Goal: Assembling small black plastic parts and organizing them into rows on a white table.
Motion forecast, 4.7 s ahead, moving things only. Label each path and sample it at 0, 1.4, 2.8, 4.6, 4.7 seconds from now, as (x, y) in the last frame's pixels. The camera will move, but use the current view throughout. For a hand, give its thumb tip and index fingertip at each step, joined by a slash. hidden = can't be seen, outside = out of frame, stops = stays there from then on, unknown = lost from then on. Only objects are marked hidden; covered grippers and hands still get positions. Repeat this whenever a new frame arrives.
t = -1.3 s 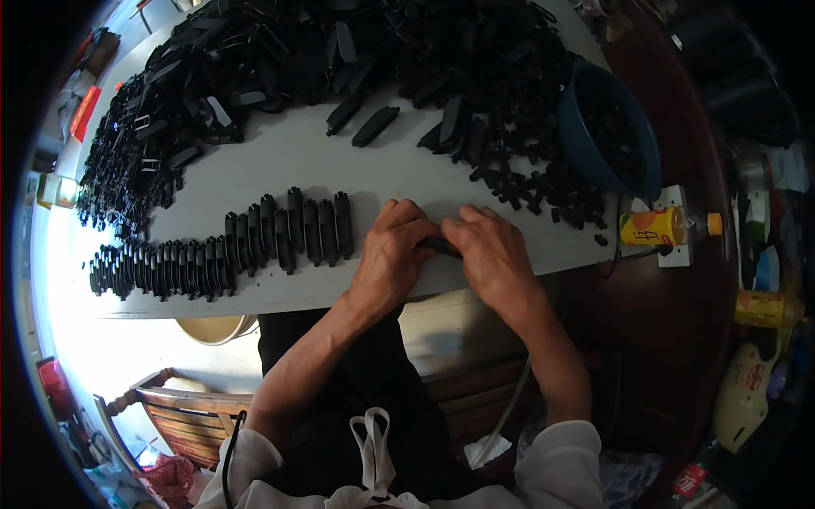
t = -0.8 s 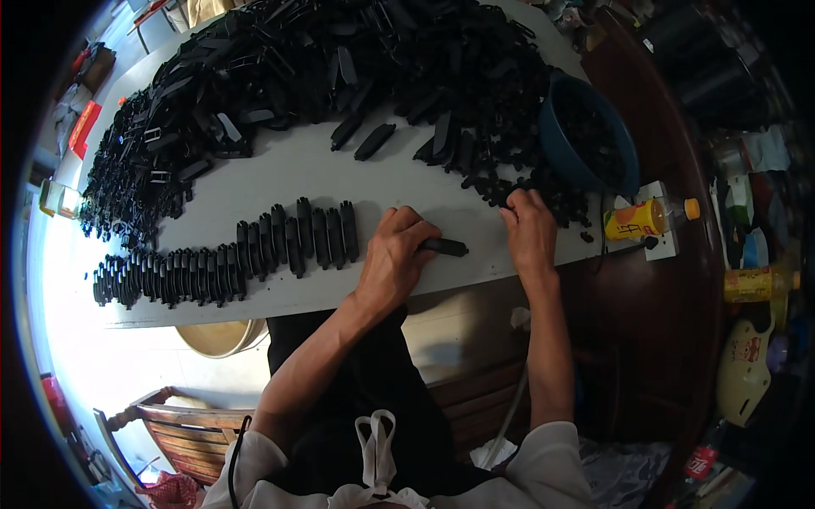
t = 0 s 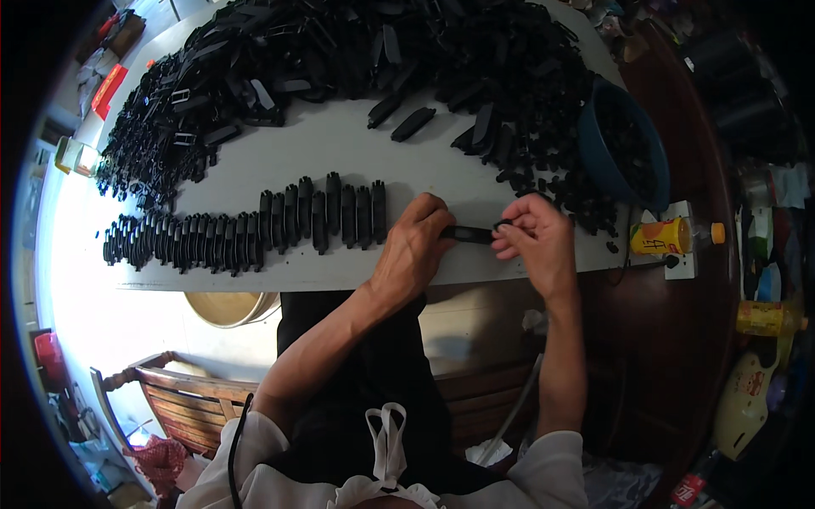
black plastic casing: (466, 234) (457, 229) (486, 227) (483, 233) (482, 233)
left hand: (448, 242)/(453, 220) (445, 232)/(451, 217) (476, 215)/(491, 196) (468, 243)/(477, 221) (469, 243)/(476, 221)
right hand: (500, 223)/(501, 219) (456, 219)/(468, 221) (498, 231)/(496, 223) (504, 235)/(511, 227) (501, 235)/(508, 226)

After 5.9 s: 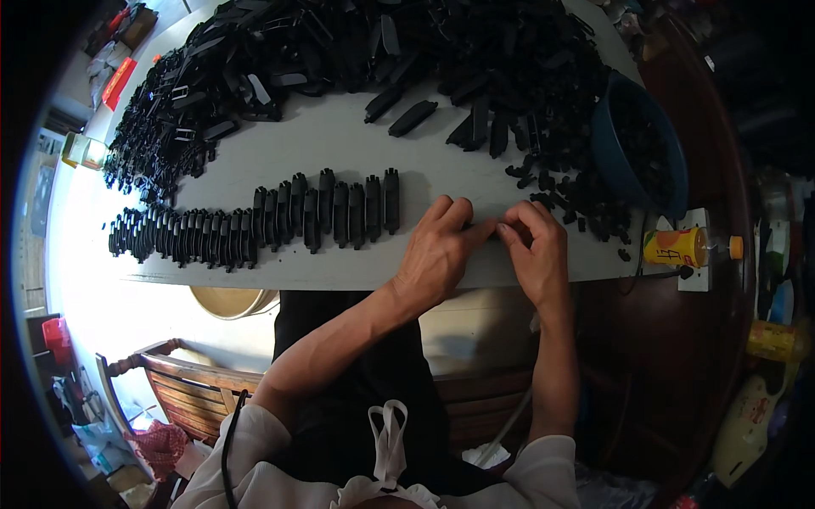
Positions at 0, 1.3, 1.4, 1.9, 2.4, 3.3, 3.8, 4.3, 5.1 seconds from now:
black plastic casing: (484, 234) (479, 236) (479, 236) (477, 235) (467, 230) (478, 233) (496, 234) stops
small black plastic clip: hidden (554, 196) (552, 196) (561, 200) (490, 228) (490, 232) (490, 246) (480, 219) (488, 225)
left hand: (469, 241)/(487, 218) (459, 246)/(470, 217) unknown
right hand: (502, 226)/(511, 223) (555, 201)/(559, 192) (553, 201)/(557, 192) (548, 200)/(554, 197) (488, 223)/(491, 228) (490, 229)/(497, 238) (503, 253)/(508, 254) (535, 221)/(529, 224) (477, 227)/(493, 223)

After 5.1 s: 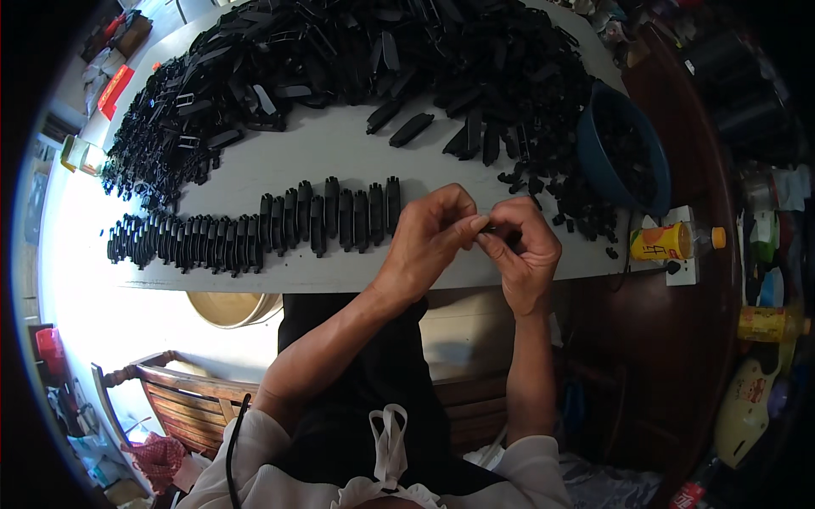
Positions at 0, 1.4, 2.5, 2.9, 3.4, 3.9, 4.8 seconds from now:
black plastic casing: (494, 233) (461, 241) (478, 241) stops
black plastic casing: (492, 143) (492, 143) (509, 151) (476, 198) (481, 204) (479, 205) (462, 204)
small black plastic clip: (486, 227) (469, 237) hidden hidden hidden hidden hidden
small black plastic clip: hidden hidden hidden (508, 195) (526, 207) (522, 198) (466, 195)
left hand: (481, 208)/(473, 226) (449, 252)/(454, 232) (454, 212)/(460, 176) (450, 201)/(453, 188) (457, 212)/(461, 196) stops
right hand: (476, 229)/(491, 225) (472, 241)/(477, 233) (513, 171)/(522, 167) (510, 203)/(505, 191) (525, 203)/(520, 200) (519, 198)/(512, 188) (471, 207)/(474, 202)

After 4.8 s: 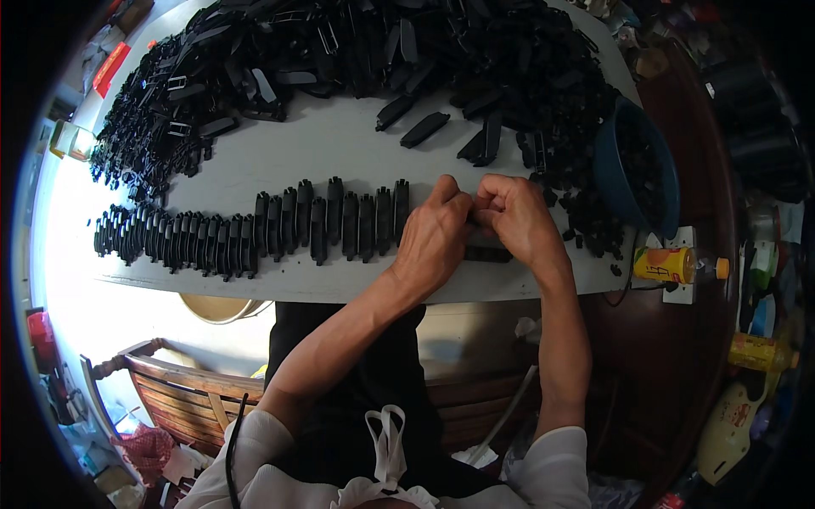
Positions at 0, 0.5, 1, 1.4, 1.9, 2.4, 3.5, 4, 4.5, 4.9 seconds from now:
black plastic casing: (486, 253) (486, 253) (486, 253) (486, 253) (486, 253) (486, 253) (486, 253) (486, 253) (486, 253) (415, 249)
black plastic casing: (474, 215) (480, 218) (486, 222) (491, 221) (495, 220) (489, 221) (493, 225) (496, 233) (514, 272) (463, 270)
long gray rod: (517, 402) (517, 402) (517, 402) (517, 402) (517, 402) (517, 402) (517, 402) (517, 402) (517, 402) (504, 413)
left hand: (463, 226)/(469, 208) (462, 230)/(468, 214) (459, 225)/(461, 208) (463, 229)/(465, 210) (462, 229)/(464, 211) (462, 229)/(465, 210) (461, 229)/(467, 213) (456, 214)/(469, 200) (461, 232)/(493, 223) (408, 215)/(440, 224)
right hand: (481, 216)/(484, 211) (490, 212)/(490, 209) (515, 203)/(516, 205) (556, 218)/(546, 207) (522, 224)/(517, 207) (516, 217)/(517, 223) (511, 222)/(507, 217) (509, 222)/(507, 221) (535, 363)/(542, 356) (492, 415)/(505, 411)

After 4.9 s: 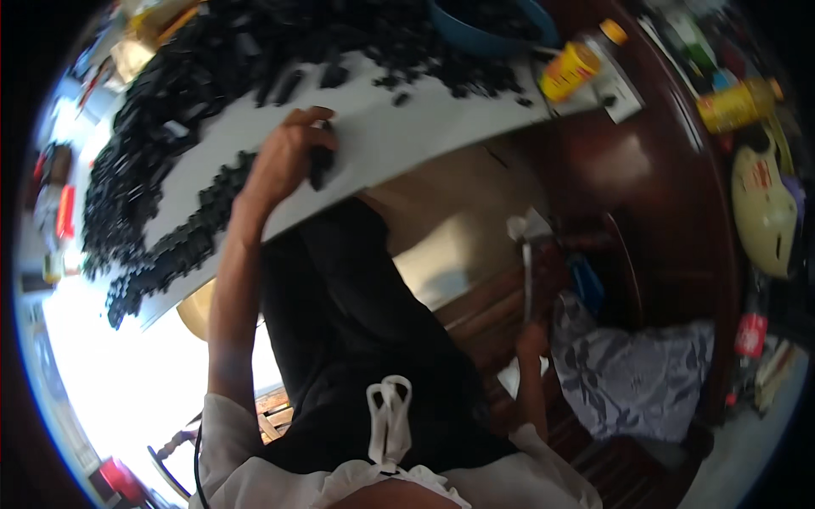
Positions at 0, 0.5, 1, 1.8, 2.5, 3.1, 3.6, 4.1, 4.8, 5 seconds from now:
black plastic casing: (317, 172) hidden hidden (308, 193) (344, 154) (339, 152) (344, 146) (385, 122) stops
black plastic casing: (325, 146) (312, 138) (319, 141) (336, 129) (356, 115) stops
long gray rod: (527, 312) (540, 286) (423, 175) (430, 150) (420, 191) (417, 187) (425, 169) (411, 182) (428, 187) (433, 190)
black plastic casing with clip: (280, 143) (280, 143) (280, 143) (280, 143) (280, 143) (280, 143) (280, 143) (289, 138) (330, 151) (331, 148)
left hand: (301, 151)/(329, 145) (341, 157)/(320, 145) (341, 161)/(326, 146) (358, 152)/(342, 145) (333, 173)/(329, 164) (339, 175)/(328, 166) (342, 172)/(336, 163) (320, 158)/(295, 137) (345, 170)/(334, 166) (348, 167)/(334, 163)
right hand: (524, 325)/(535, 315) (530, 303)/(534, 293) (437, 191)/(447, 191) (450, 159)/(457, 168) (437, 196)/(451, 209) (434, 197)/(446, 205) (443, 180)/(455, 195) (425, 186)/(438, 202) (439, 192)/(452, 205) (445, 195)/(457, 207)

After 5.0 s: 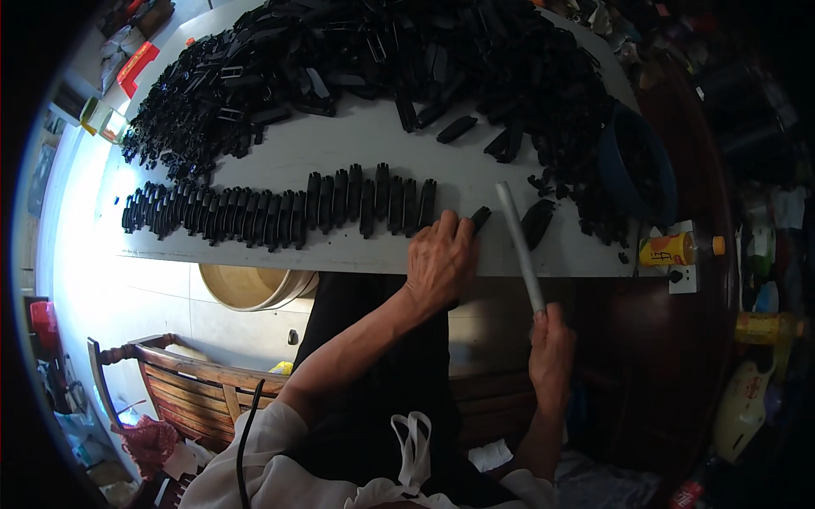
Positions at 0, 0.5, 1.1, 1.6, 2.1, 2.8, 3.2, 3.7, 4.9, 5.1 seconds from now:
long gray rod: (537, 305) (537, 298) (542, 297) (514, 295) (531, 287) (507, 290) (510, 277) (496, 277) (507, 279) (495, 277)
black plastic casing with clip: (478, 221) (476, 221) (497, 220) stops
black plastic casing with clip: (427, 204) (427, 204) (427, 204) (449, 210) (452, 208) (472, 216) stops
black plastic casing with clip: (410, 206) (410, 206) (410, 206) (410, 206) (410, 206) (423, 202) (424, 201) (426, 201) (468, 211) (468, 211)
black plastic casing with clip: (395, 204) (395, 204) (395, 204) (395, 204) (395, 204) (395, 204) (395, 204) (395, 204) (412, 204) (412, 202)
left hand: (472, 240)/(465, 231) (466, 238)/(463, 237) (485, 242)/(477, 218) (447, 234)/(437, 219) (449, 233)/(438, 225) (433, 240)/(436, 214) (429, 237)/(431, 220) (428, 235)/(433, 221) (418, 240)/(427, 220) (416, 239)/(427, 220)
right hand: (538, 309)/(539, 321) (537, 299)/(538, 313) (545, 303)/(542, 316) (515, 295)/(517, 308) (530, 286)/(528, 296) (509, 290)/(512, 302) (508, 279)/(509, 286) (501, 277)/(505, 285) (507, 280)/(510, 289) (491, 272)/(498, 283)

